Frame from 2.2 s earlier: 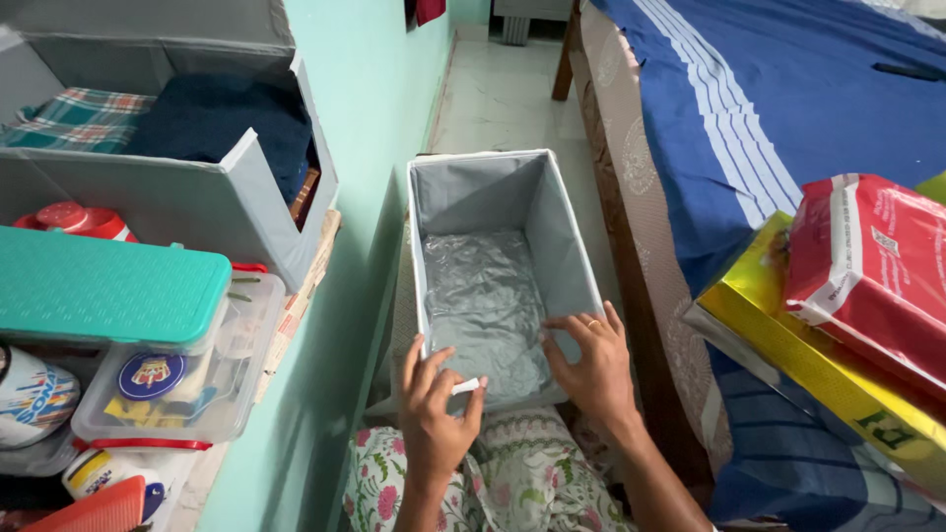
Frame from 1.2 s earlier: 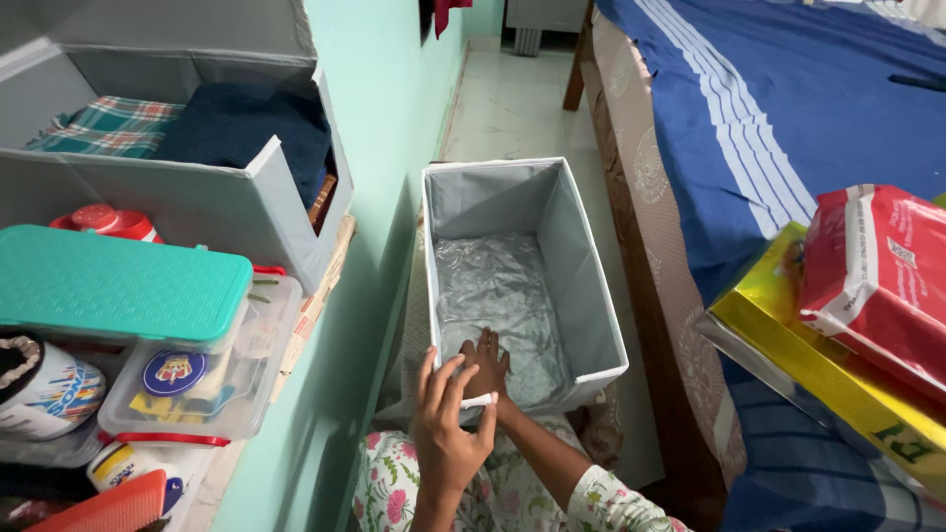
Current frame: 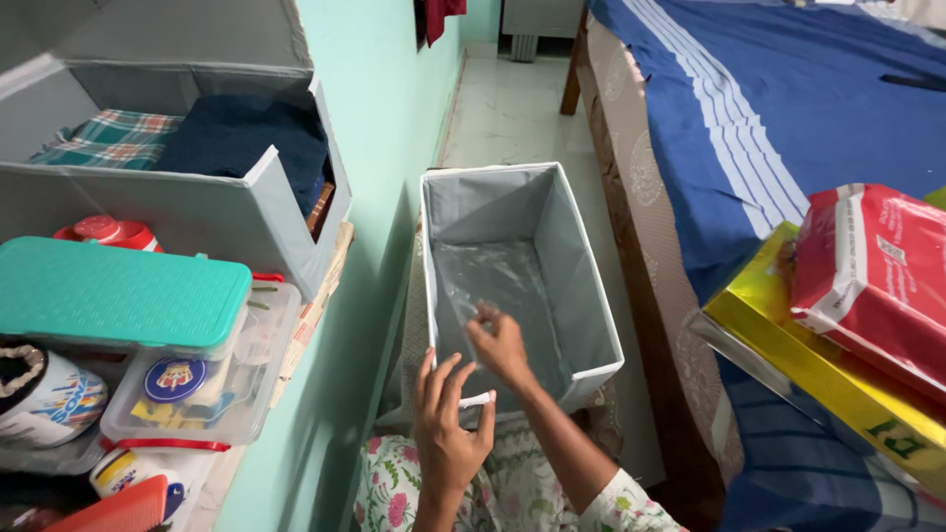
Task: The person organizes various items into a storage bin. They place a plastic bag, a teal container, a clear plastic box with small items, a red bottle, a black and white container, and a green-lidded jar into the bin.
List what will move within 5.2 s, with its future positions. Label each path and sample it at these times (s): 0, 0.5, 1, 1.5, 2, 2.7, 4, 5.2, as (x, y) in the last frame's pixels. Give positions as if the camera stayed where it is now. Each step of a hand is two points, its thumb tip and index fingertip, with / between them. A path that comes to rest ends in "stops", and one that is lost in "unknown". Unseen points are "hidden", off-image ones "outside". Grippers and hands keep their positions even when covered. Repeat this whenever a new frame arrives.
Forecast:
grey fabric storage bin: (510, 290) (520, 290) (520, 290) (520, 290) (520, 290) (520, 290) (520, 290) (491, 284)
clear plastic bag: (488, 303) (506, 307) (531, 260) (455, 383) (532, 398) (525, 406) (536, 157) hidden
left hand: (487, 395)/(468, 368) (560, 432)/(494, 341) (445, 400)/(447, 374) (431, 412)/(427, 373) (471, 407)/(391, 352) (443, 447)/(420, 415) (446, 354)/(402, 319) (440, 364)/(424, 333)
right hand: (472, 325)/(477, 322) (552, 289)/(542, 297) (563, 313)/(577, 253) (530, 460)/(475, 331) (504, 420)/(489, 391) (504, 431)/(499, 375) (558, 189)/(596, 162) (548, 258)/(539, 210)

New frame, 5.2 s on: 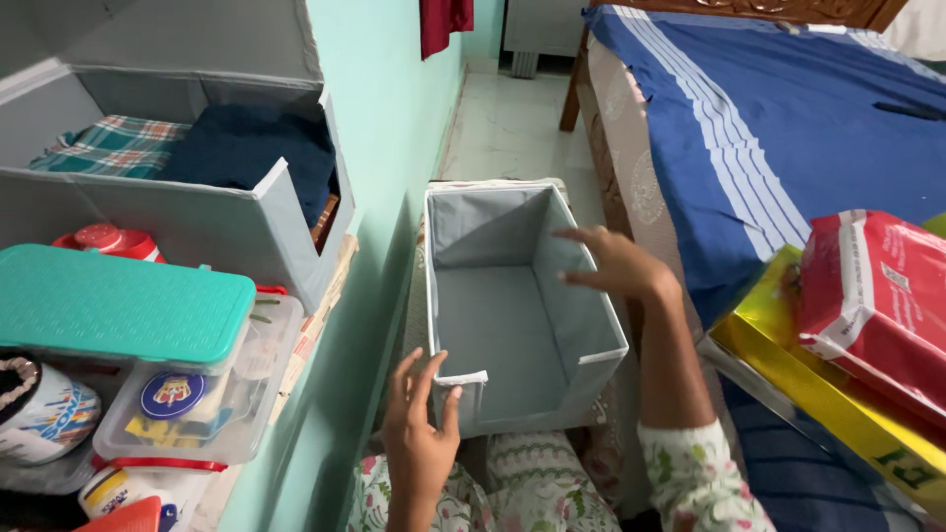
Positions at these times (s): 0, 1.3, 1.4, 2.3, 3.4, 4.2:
left hand: (454, 388)/(438, 355) (423, 398)/(408, 369) (422, 405)/(406, 374) (376, 426)/(357, 398) (182, 386)/(108, 394) (208, 382)/(80, 387)
right hand: (563, 279)/(555, 230) (590, 338)/(594, 313) (562, 373)/(559, 353) (344, 526)/(355, 463) (216, 317)/(230, 292) (216, 318)/(217, 289)

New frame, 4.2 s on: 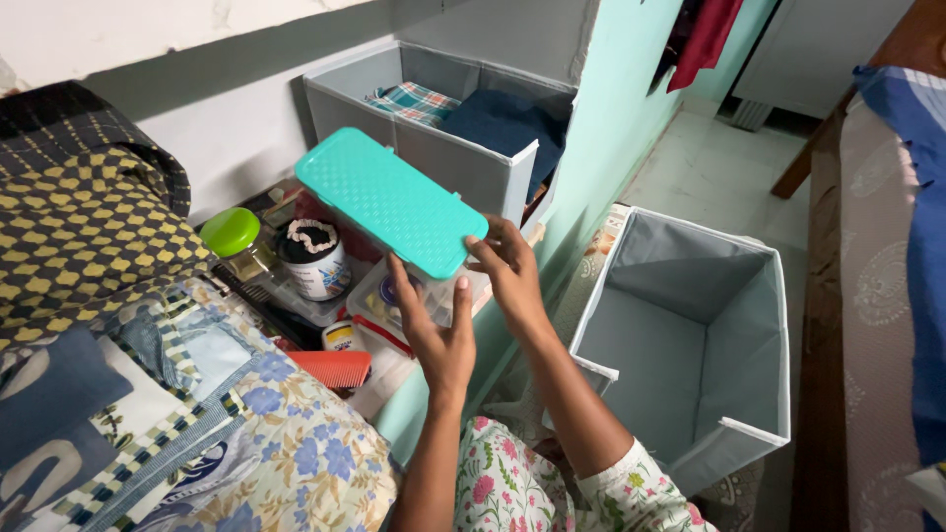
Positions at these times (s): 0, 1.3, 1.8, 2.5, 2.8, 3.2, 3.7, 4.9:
grey fabric storage bin: (677, 343) (677, 343) (677, 343) (689, 343) (687, 333) (682, 327) (684, 325) (698, 333)
teal-lidded container: (390, 205) (673, 272) (713, 295) (676, 311) (663, 310) (655, 308) (657, 301) (665, 307)
left hand: (464, 280)/(393, 249) (627, 267)/(605, 255) (692, 273)/(659, 252) (642, 338)/(617, 305) (634, 331)/(613, 291) (631, 328)/(610, 288) (634, 326)/(610, 288) (634, 324)/(617, 302)
right hand: (472, 239)/(474, 219) (802, 280)/(787, 265) (718, 330)/(741, 269) (671, 336)/(685, 284) (657, 333)/(663, 277) (654, 332)/(652, 281) (654, 325)/(652, 275) (634, 304)/(623, 260)

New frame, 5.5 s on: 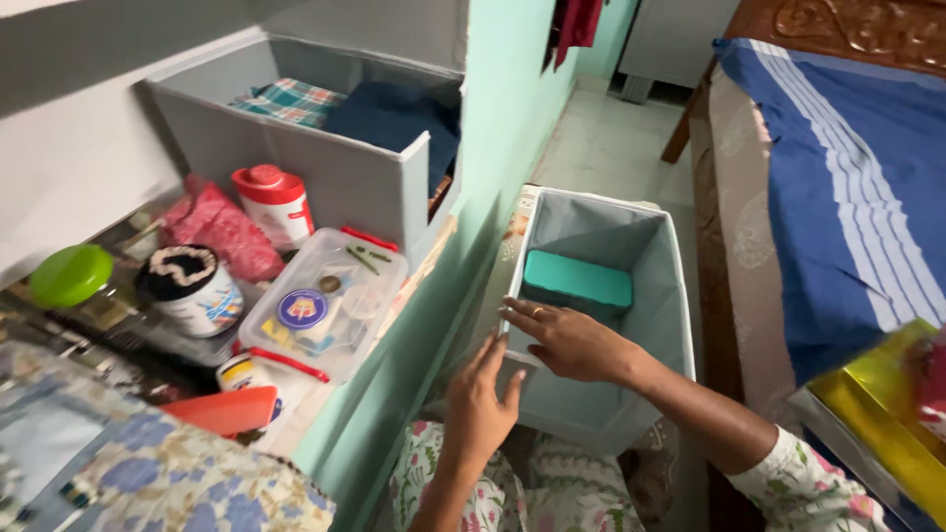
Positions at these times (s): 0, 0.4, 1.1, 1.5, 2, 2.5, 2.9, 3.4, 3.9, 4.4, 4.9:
round purple badge: (301, 307) (301, 307) (301, 307) (301, 307) (301, 307) (301, 307) (301, 307) (301, 307) (320, 297) (317, 298) (298, 301)
green hair clips: (367, 257) (367, 257) (367, 257) (367, 257) (367, 257) (367, 257) (367, 257) (375, 254) (376, 258) (396, 253) hidden
left hand: (521, 373)/(502, 330) (484, 370)/(463, 329) (361, 375)/(335, 353) (361, 375)/(333, 348) (360, 372)/(332, 344) (365, 372)/(333, 347) (362, 375)/(331, 349) (353, 306)/(320, 280) (330, 311)/(301, 274) (330, 309)/(293, 262) (288, 294)/(279, 274)
right hand: (534, 351)/(503, 309) (532, 334)/(491, 304) (393, 373)/(361, 336) (383, 380)/(359, 341) (381, 381)/(360, 339) (379, 380)/(360, 340) (390, 355)/(361, 324) (367, 266)/(363, 246) (364, 268)/(361, 247) (375, 258)/(375, 232) (359, 253)/(359, 253)

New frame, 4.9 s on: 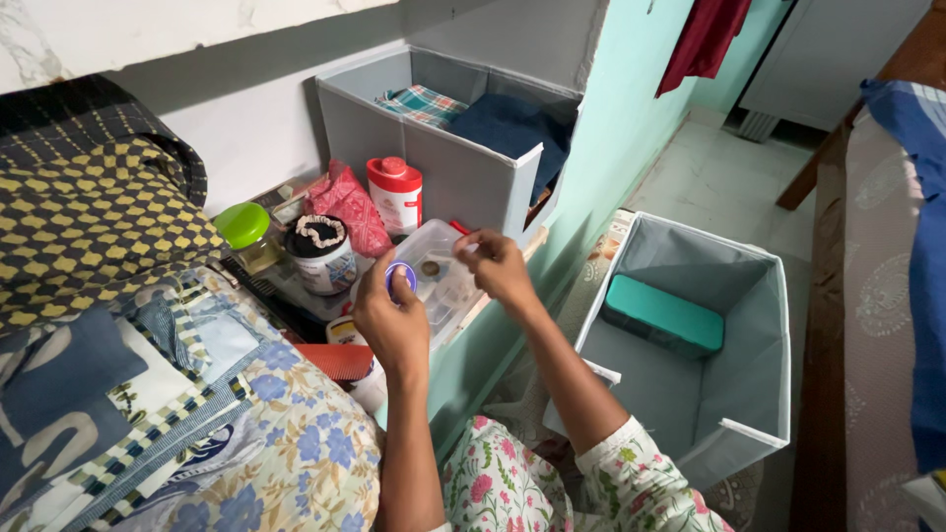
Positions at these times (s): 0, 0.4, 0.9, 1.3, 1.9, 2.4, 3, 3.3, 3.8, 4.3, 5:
clear plastic box with red latches: (427, 281) (427, 281) (427, 281) (427, 281) (427, 281) (427, 281) (427, 283) (428, 284) (432, 286) (456, 297) (458, 311)
round purple badge: (401, 279) (401, 287) (393, 285) (389, 285) (389, 278) (433, 256) (513, 264) (512, 263) (507, 272) (526, 281) (525, 290)
small coin: (430, 267) (432, 266) (419, 265) (410, 267) (397, 274) hidden hidden hidden hidden hidden hidden
left hand: (398, 271)/(393, 251) (396, 278)/(391, 260) (382, 286)/(379, 259) (378, 284)/(371, 257) (386, 281)/(367, 257) (415, 341)/(354, 324) (434, 333)/(359, 317) (431, 324)/(355, 315) (431, 328)/(360, 310) (468, 354)/(393, 330) (434, 343)/(385, 334)
right hand: (460, 246)/(459, 245) (428, 270)/(436, 259) (418, 268)/(424, 265) (419, 264)/(416, 263) (397, 275)/(398, 258) (440, 247)/(440, 234) (527, 256)/(517, 268) (526, 254)/(516, 265) (521, 261)/(511, 271) (541, 267)/(529, 278) (539, 277)/(529, 290)

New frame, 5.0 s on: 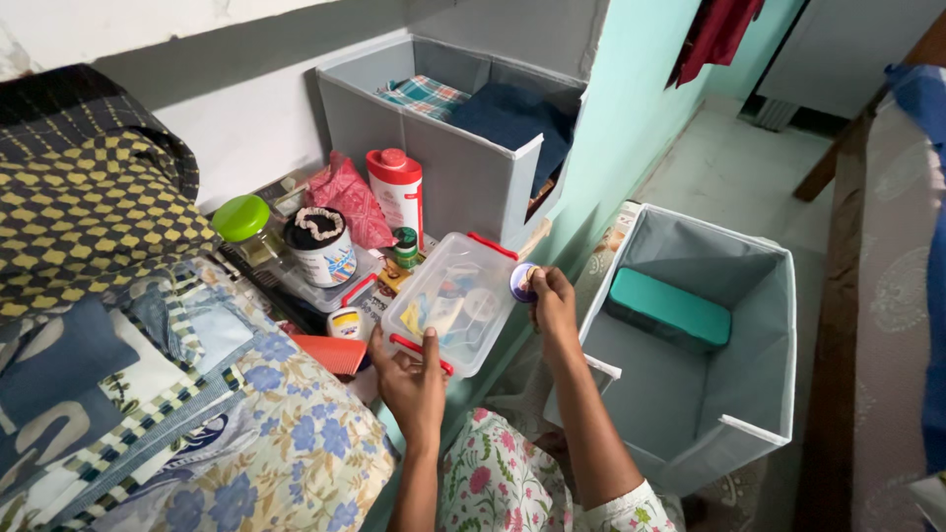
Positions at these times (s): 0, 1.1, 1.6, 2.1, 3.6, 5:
clear plastic box with red latches: (457, 303) (455, 311) (455, 311) (456, 312) (448, 318) (619, 324)
round purple badge: (525, 282) (442, 288) (438, 293) (443, 296) (436, 304) (607, 298)
small coin: hidden hidden hidden (440, 286) (434, 294) (613, 288)
green hair clips: hidden hidden hidden hidden (465, 292) (638, 314)
left hand: (432, 334)/(384, 325) (430, 341)/(389, 326) (429, 341)/(392, 324) (429, 343)/(388, 324) (409, 350)/(380, 330) (554, 305)/(548, 292)
right hand: (539, 270)/(529, 282) (440, 274)/(442, 269) (444, 283)/(442, 274) (443, 265)/(444, 253) (489, 247)/(493, 259) (707, 322)/(699, 304)

